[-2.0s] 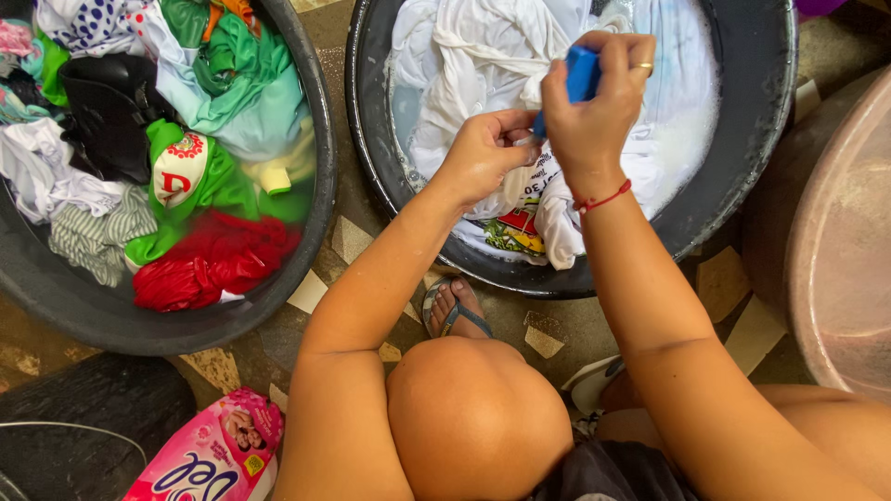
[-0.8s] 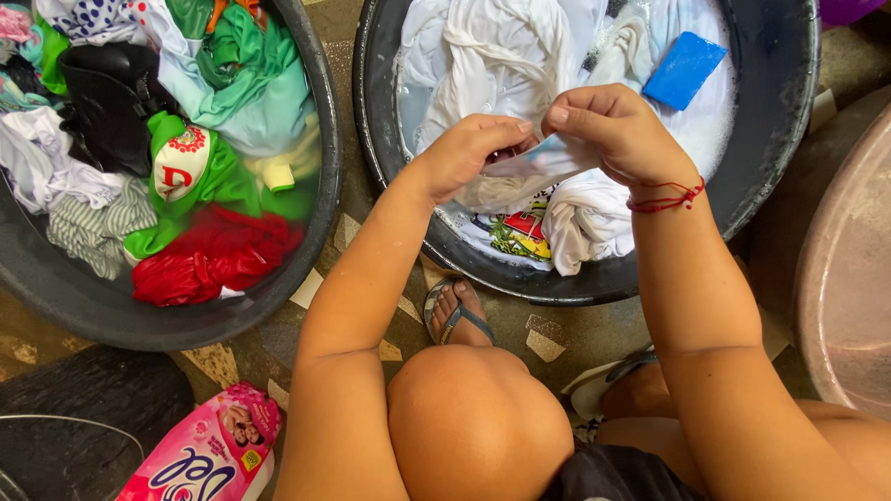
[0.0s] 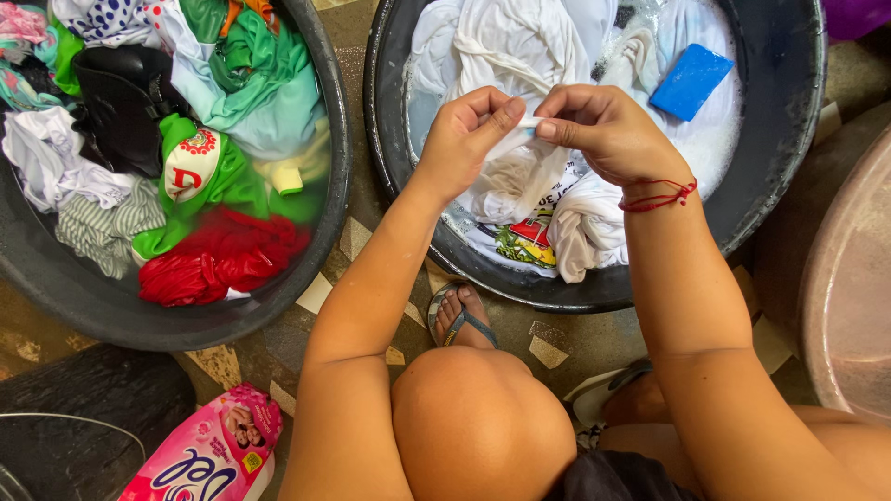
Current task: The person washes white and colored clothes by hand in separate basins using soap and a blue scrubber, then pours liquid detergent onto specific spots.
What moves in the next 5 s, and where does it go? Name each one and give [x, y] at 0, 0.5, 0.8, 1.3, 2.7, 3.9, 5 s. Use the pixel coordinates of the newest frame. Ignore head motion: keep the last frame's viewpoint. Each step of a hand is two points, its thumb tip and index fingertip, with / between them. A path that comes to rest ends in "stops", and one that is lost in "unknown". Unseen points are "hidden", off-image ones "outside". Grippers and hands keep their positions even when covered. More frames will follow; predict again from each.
white shirt: [522, 118] [501, 70] [503, 60] [522, 74] [511, 79] [521, 68] [524, 104]
left hand: [517, 107]/[522, 123] [514, 113]/[535, 122] [504, 125]/[521, 125] [496, 115]/[517, 128] [486, 95]/[498, 102] [503, 104]/[521, 111] [490, 101]/[503, 124]
right hand: [543, 129]/[538, 128] [513, 78]/[532, 109] [502, 78]/[520, 97] [507, 77]/[514, 85] [494, 112]/[497, 130] [495, 96]/[507, 117] [592, 16]/[585, 99]

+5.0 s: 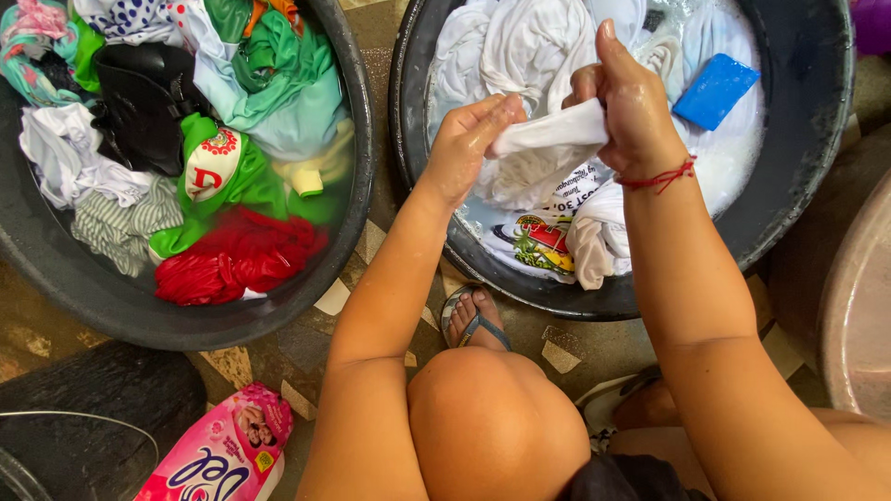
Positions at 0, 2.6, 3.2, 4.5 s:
white shirt: [540, 111] [540, 87] [552, 95] [526, 95]
purple bottle: [871, 24] [871, 24] [861, 28] [659, 54]
left hand: [507, 108]/[519, 131] [571, 165]/[585, 164] [590, 184]/[603, 167] [551, 182]/[574, 116]
right hand: [611, 26]/[602, 107] outside [785, 42]/[879, 17] outside/[631, 6]

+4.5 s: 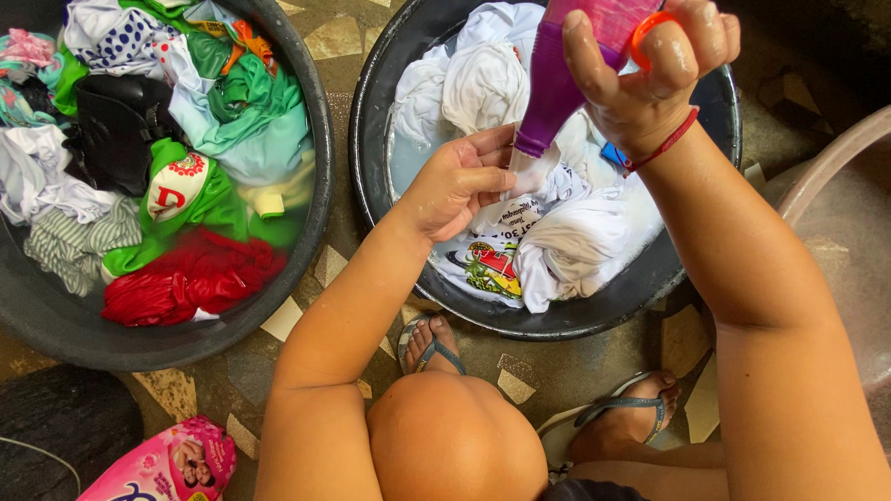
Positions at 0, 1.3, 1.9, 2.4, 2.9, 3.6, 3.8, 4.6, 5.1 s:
white shirt: [490, 109] [528, 103] [548, 89] [540, 92] [531, 93] [504, 77] [502, 98] [501, 92] [506, 105]
purple bottle: [578, 58] [754, 84] [757, 97] [748, 101] [777, 78] stops
orange bottle cap: [651, 40] hidden [788, 121] [815, 76] [819, 66] [828, 46] stops
left hand: [511, 179]/[530, 130] [534, 183]/[560, 144] [551, 173]/[573, 136] [541, 160]/[566, 138] [546, 168]/[575, 141] [501, 140]/[512, 146] [477, 145]/[494, 157] [484, 153]/[498, 167] [487, 137]/[499, 154]
right hand: [601, 34]/[561, 33] [711, 96]/[789, 79] [728, 97]/[781, 110] [783, 91]/[799, 75] [780, 50]/[819, 38] [517, 98]/[513, 132] [485, 123]/[489, 127] [497, 105]/[499, 143] [497, 110]/[497, 116]

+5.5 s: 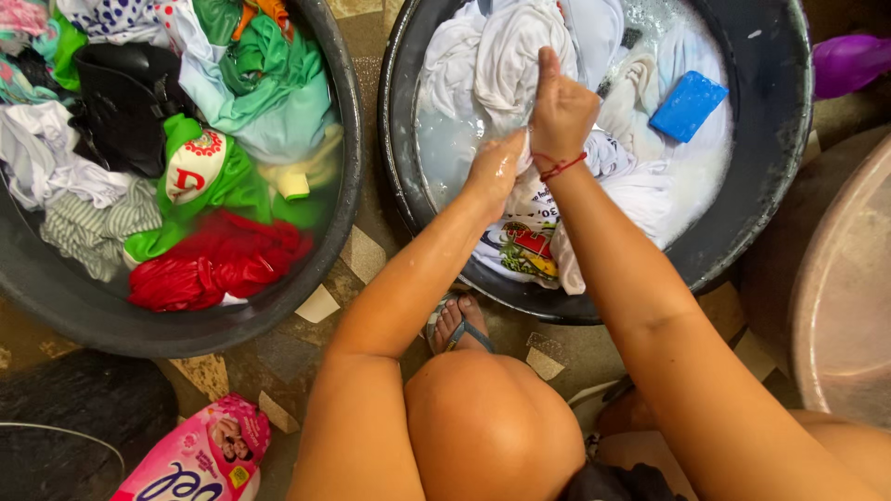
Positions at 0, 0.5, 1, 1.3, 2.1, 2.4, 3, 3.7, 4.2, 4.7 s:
blue soap bar: [686, 106] [686, 106] [686, 106] [686, 106] [686, 106] [686, 106] [686, 106] [575, 156] [482, 180] [525, 181]
white shirt: [515, 77] [531, 86] [528, 117] [529, 95] [525, 112] [521, 121] [511, 137] [501, 134] [509, 110] [493, 123]
left hand: [519, 130]/[528, 150] [516, 122]/[526, 141] [487, 104]/[500, 128] [542, 147]/[524, 150] [511, 120]/[538, 128] [496, 131]/[525, 130] [534, 101]/[558, 103] [497, 127]/[520, 128] [495, 124]/[524, 123] [502, 131]/[521, 128]
right hand: [534, 75]/[534, 93] [492, 149]/[495, 157] [600, 53]/[599, 117] [558, 98]/[548, 139] [504, 131]/[507, 155] [555, 99]/[566, 107] [518, 212]/[522, 180] [572, 131]/[589, 111] [475, 182]/[493, 153] [502, 161]/[500, 149]

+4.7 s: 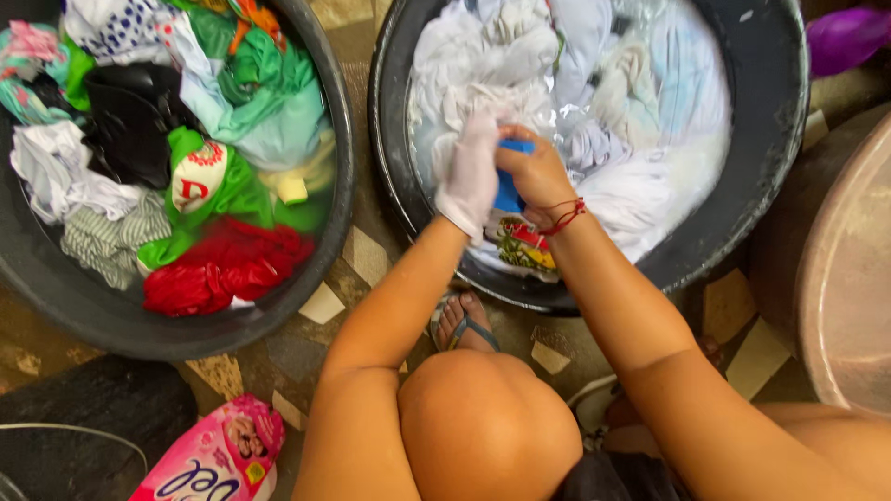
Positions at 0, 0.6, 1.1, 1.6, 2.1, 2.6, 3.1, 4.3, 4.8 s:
blue soap bar: [511, 173] [483, 146] [506, 129] [532, 119] [511, 155] [563, 94] [583, 111] [537, 123] [550, 102]
white shirt: [480, 118] [489, 98] [461, 131] [483, 134] [482, 103] [491, 134] [470, 116] [464, 110] [487, 139]
left hand: [489, 125]/[509, 121] [493, 116]/[523, 112] [497, 113]/[525, 109] [502, 122]/[530, 120] [505, 96]/[534, 93] [510, 109]/[545, 108] [457, 79]/[492, 59] [493, 97]/[530, 90] [497, 124]/[534, 120]
right hand: [489, 154]/[487, 143] [485, 150]/[495, 116] [503, 121]/[518, 87] [524, 111]/[535, 86] [520, 147]/[538, 112] [532, 101]/[547, 78] [567, 127]/[569, 98] [525, 134]/[545, 101] [532, 87]/[544, 61]

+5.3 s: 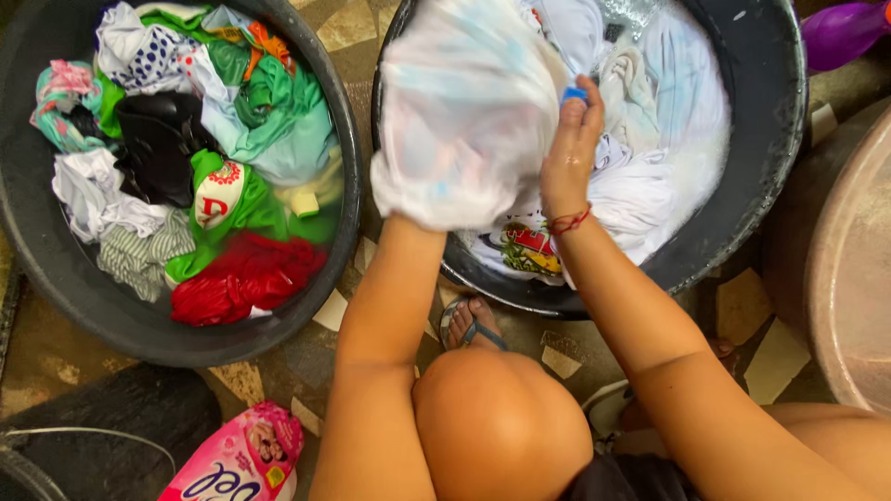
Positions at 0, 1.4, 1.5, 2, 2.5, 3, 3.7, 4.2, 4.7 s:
blue soap bar: [574, 97] [693, 92] stops
white shirt: [466, 118] [465, 149] [450, 154] [473, 150] [477, 151] [472, 121] [526, 144] [506, 138] [529, 137]
left hand: [458, 84]/[500, 76] [437, 116]/[476, 113] [406, 132]/[454, 121] [486, 127]/[527, 128] [490, 133]/[529, 138] [518, 126]/[541, 131] [502, 161]/[523, 165] [508, 140]/[533, 149] [485, 139]/[512, 171]
right hand: [570, 105]/[576, 81] [609, 71]/[636, 37] [501, 141]/[501, 97] [490, 131]/[494, 116] [540, 119]/[532, 95] [513, 114]/[513, 131] [602, 61]/[586, 66] [470, 188]/[480, 195] [610, 43]/[594, 50]

